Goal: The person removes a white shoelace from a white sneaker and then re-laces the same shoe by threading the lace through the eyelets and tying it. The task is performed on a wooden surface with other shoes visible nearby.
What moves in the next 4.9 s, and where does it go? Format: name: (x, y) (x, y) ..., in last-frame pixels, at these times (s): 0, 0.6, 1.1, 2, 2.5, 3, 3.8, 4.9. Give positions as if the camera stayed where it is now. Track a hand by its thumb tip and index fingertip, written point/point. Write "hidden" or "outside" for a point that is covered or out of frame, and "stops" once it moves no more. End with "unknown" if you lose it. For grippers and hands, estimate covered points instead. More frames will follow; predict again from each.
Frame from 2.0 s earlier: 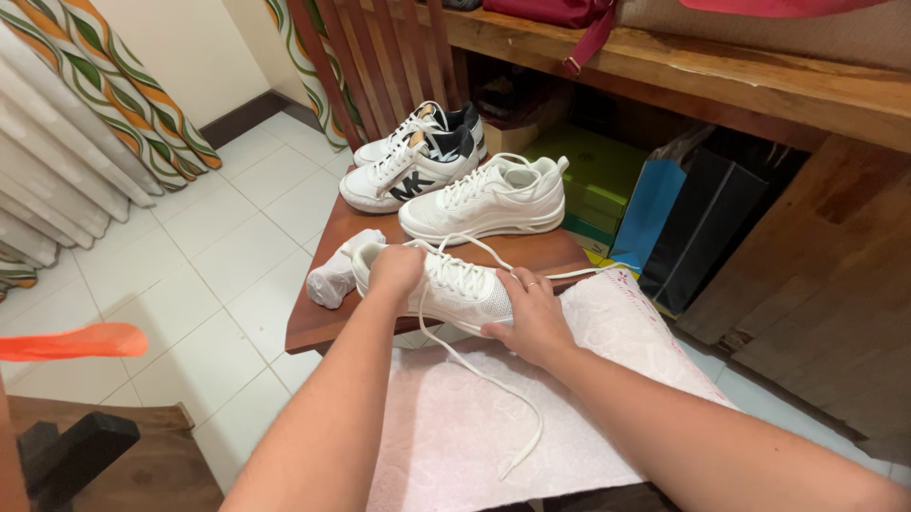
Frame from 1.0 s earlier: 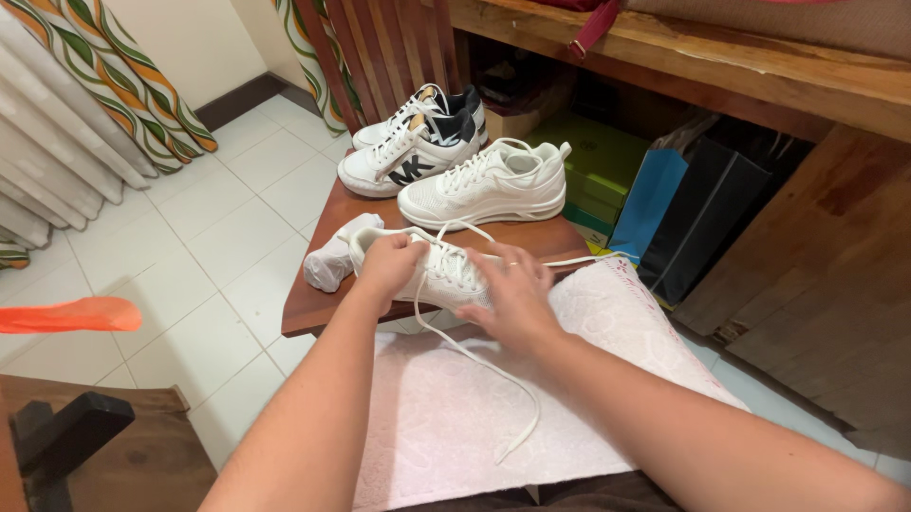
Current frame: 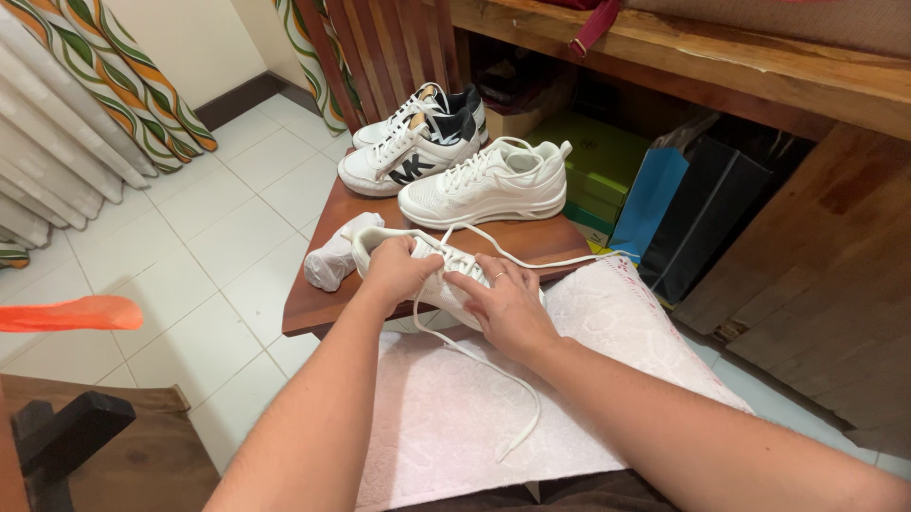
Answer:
white shoelace: (450, 260) (450, 260) (450, 260) (450, 260) (450, 260) (450, 260) (440, 255) (437, 238)
left hand: (440, 262)/(431, 263) (440, 257)/(428, 255) (437, 249)/(432, 260) (420, 244)/(426, 255) (417, 247)/(425, 255) (419, 240)/(423, 256) (416, 246)/(421, 258) (419, 241)/(402, 239)
right hand: (468, 308)/(447, 278) (470, 308)/(480, 266) (473, 308)/(483, 257) (472, 309)/(485, 260) (473, 309)/(490, 258) (473, 250)/(480, 229) (441, 233)/(447, 234) (521, 172)/(520, 167)

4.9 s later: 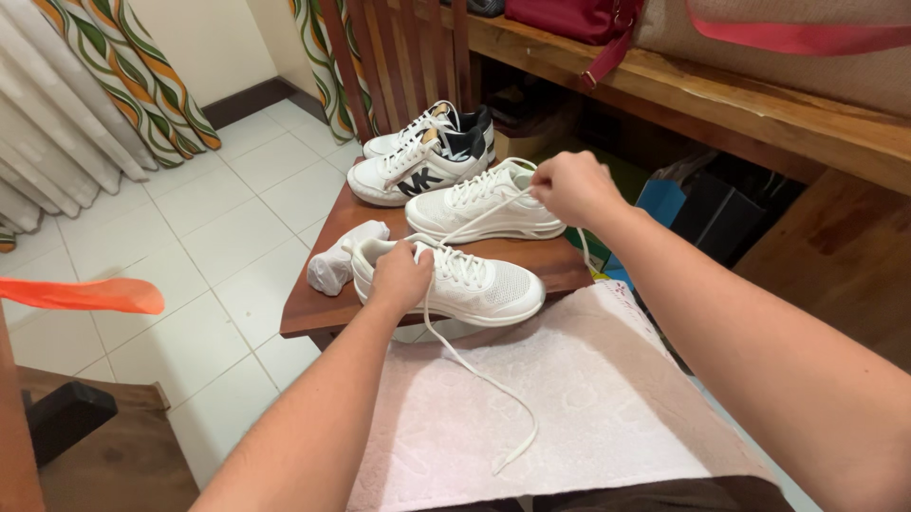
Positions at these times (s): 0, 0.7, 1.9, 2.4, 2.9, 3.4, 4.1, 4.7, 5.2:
white shoelace: (453, 250) (457, 260) (450, 256) (448, 254) (452, 257) (443, 262) (437, 279) stops
left hand: (430, 252)/(412, 249) (480, 196)/(480, 198) (470, 205)/(466, 206) (424, 185)/(419, 178) (443, 199)/(438, 192) (420, 247)/(415, 214) (419, 280)/(417, 273) (419, 277)/(419, 277) (429, 270)/(421, 284)
right hand: (535, 193)/(534, 188) (507, 193)/(501, 192) (530, 205)/(530, 208) (599, 173)/(594, 180) (662, 87)/(656, 103) (576, 100)/(570, 101) (443, 264)/(439, 254) (443, 265)/(427, 264) (434, 262)/(425, 265)

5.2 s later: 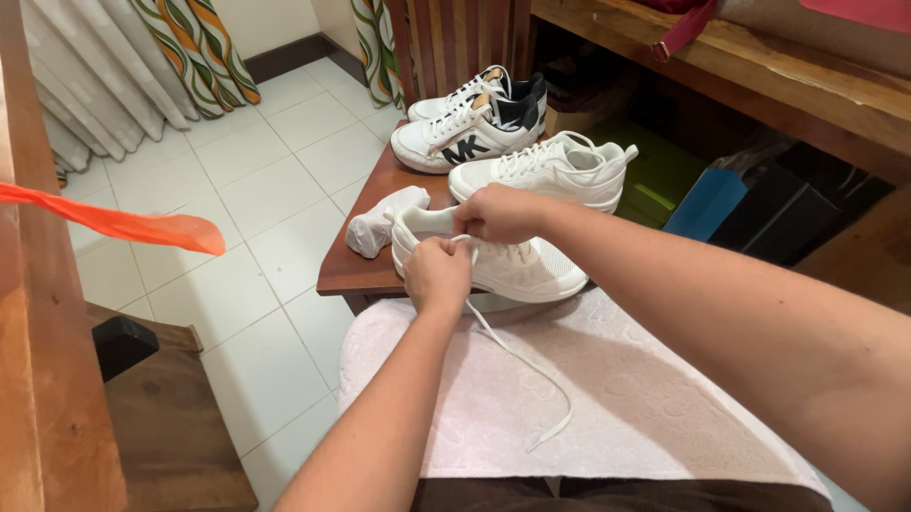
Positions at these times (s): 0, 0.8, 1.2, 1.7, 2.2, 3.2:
left hand: (468, 241)/(458, 256) (467, 240)/(459, 259) (454, 260)/(444, 271) (368, 347)/(374, 354) (458, 249)/(449, 257) (458, 291)/(438, 279)

